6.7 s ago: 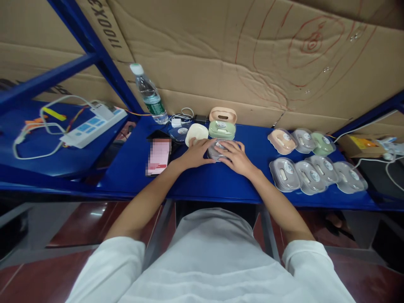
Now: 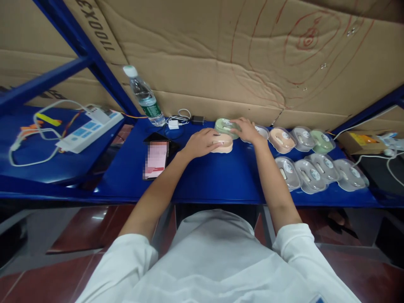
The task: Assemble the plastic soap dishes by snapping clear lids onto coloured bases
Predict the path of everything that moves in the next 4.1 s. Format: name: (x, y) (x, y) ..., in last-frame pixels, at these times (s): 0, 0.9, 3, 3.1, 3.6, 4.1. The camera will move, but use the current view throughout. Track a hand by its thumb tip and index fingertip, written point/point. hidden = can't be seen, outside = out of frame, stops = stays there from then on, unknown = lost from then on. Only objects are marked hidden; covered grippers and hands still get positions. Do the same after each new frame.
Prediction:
grey soap dish insert: (261, 134) (261, 134) hidden (243, 139) (242, 127) (232, 121)
clear plastic lid: (261, 131) (261, 131) hidden (254, 127) hidden hidden
clear plastic lid: (221, 141) (194, 134) stops
green soap dish insert: (227, 128) (219, 127) stops
clear plastic lid: (227, 125) (220, 124) (219, 113) stops
left hand: (219, 144)/(218, 136) (219, 157)/(221, 149) (227, 154)/(226, 155) (227, 154)/(227, 154) (224, 176)/(233, 154) (220, 169)/(216, 158)
right hand: (232, 130)/(230, 122) (224, 138)/(220, 136) unknown

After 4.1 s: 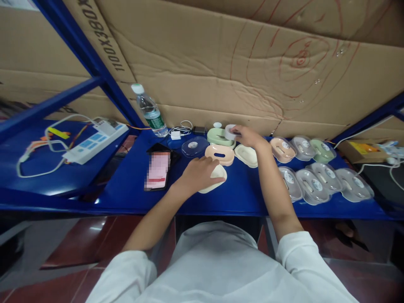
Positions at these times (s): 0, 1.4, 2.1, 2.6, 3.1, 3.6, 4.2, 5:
grey soap dish insert: (232, 132) (235, 157) stops
cream soap dish base: (215, 178) (185, 143) stops
grey soap dish insert: (292, 183) (227, 148) (204, 133) (204, 129) (220, 115) (234, 129) stops
clear plastic lid: (292, 181) (231, 145) (226, 118) hidden hidden hidden hidden hidden
cream soap dish base: hidden (223, 152) (205, 140) (206, 138) (201, 133) (205, 136) (203, 130) (206, 127)
left hand: (222, 179)/(217, 167) (220, 151)/(221, 135) (200, 135)/(197, 135) (200, 134)/(196, 131) (197, 133)/(189, 121) (199, 135)/(192, 123) (198, 133)/(185, 122) (215, 147)/(215, 149)
right hand: (236, 137)/(230, 130) (233, 164)/(234, 139) (228, 125)/(225, 113) (218, 130)/(213, 126) (231, 118)/(229, 121) (239, 120)/(236, 121) (207, 136)/(203, 133) (271, 134)/(275, 127)

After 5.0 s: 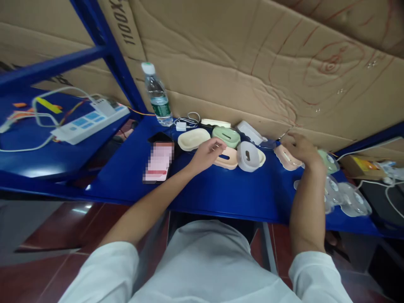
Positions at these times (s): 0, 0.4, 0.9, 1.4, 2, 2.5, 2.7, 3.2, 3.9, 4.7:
peach soap dish insert: (287, 157) (282, 160) (250, 148) (212, 133) (205, 125) (212, 127) (231, 109) (229, 120) stops
clear plastic lid: (288, 154) (283, 157) (255, 145) (222, 110) hidden hidden hidden hidden hidden hidden
cream soap dish base: hidden hidden hidden hidden hidden (209, 134) (208, 123) (206, 126) (218, 139) (216, 147)
left hand: (226, 147)/(225, 149) (232, 155)/(230, 157) (231, 150)/(230, 137) (202, 122)/(202, 122) (196, 118)/(192, 119) (208, 129)/(197, 121) (198, 121)/(188, 115) (201, 125)/(187, 117) unknown
right hand: (281, 141)/(285, 134) (272, 159)/(282, 148) (250, 154)/(250, 132) (215, 121)/(215, 102) (209, 133)/(203, 132) (219, 128)/(213, 129) (238, 113)/(233, 113) (232, 123)/(228, 116) (220, 142)/(212, 138) (244, 135)/(237, 128)

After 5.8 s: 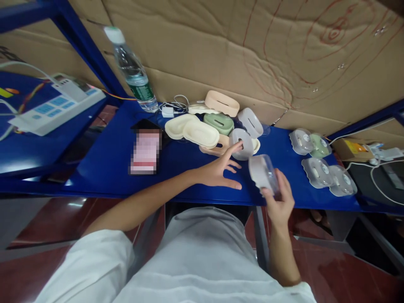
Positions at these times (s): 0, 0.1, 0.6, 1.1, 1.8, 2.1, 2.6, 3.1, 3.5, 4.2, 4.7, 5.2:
grey soap dish insert: (263, 175) (242, 166) (187, 106) (190, 106) (211, 136) (213, 132) (269, 107) (280, 123) (274, 128) (275, 132) stops
clear plastic lid: (268, 174) (248, 165) (232, 130) (231, 135) hidden hidden hidden hidden hidden hidden hidden hidden
cream soap dish base: hidden hidden hidden hidden hidden (221, 144) (189, 109) (199, 125) (200, 126) stops
grey soap dish insert: (301, 141) (301, 141) (301, 141) (301, 141) (301, 141) (301, 141) (301, 141) (301, 141) (301, 141) (297, 138) (292, 136) hidden
clear plastic lid: (302, 139) (302, 139) (302, 139) (302, 139) (302, 139) (302, 139) (302, 139) (302, 139) (302, 139) (298, 135) (294, 132) (278, 118)
left hand: (238, 188)/(244, 143) (236, 182)/(239, 139) (175, 102)/(182, 104) (180, 104)/(181, 107) (209, 135)/(211, 113) (210, 133)/(213, 113) (191, 115)/(180, 91) (193, 131)/(188, 111) (197, 133)/(194, 118) (206, 136)/(207, 130) stops
right hand: (263, 187)/(276, 169) (247, 181)/(258, 160) (231, 138)/(233, 122) (226, 145)/(223, 134) (226, 153)/(222, 136) (234, 145)/(228, 138) (273, 124)/(270, 119) (268, 129)/(270, 126) (259, 134)/(262, 132) (288, 140)/(301, 139) (294, 139)/(299, 135) (289, 123)/(285, 121)

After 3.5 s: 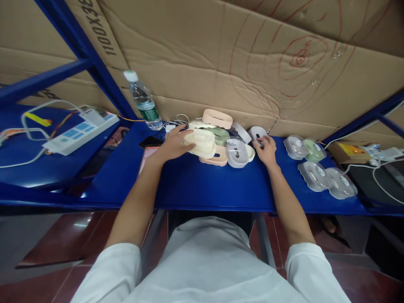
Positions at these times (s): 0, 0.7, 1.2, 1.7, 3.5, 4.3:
grey soap dish insert: (295, 147) (291, 144) (285, 142) hidden (280, 143) (256, 112)
clear plastic lid: (296, 145) (291, 141) (286, 139) (268, 127) hidden hidden
left hand: (196, 145)/(193, 132) (204, 147)/(205, 142) (205, 147)/(206, 143) (202, 146)/(205, 141) (203, 148)/(207, 143) (214, 149)/(209, 123)
right hand: (254, 142)/(257, 140) (283, 147)/(295, 145) (288, 145)/(292, 142) (278, 131)/(275, 129) (275, 139)/(281, 139) (259, 111)/(258, 114)

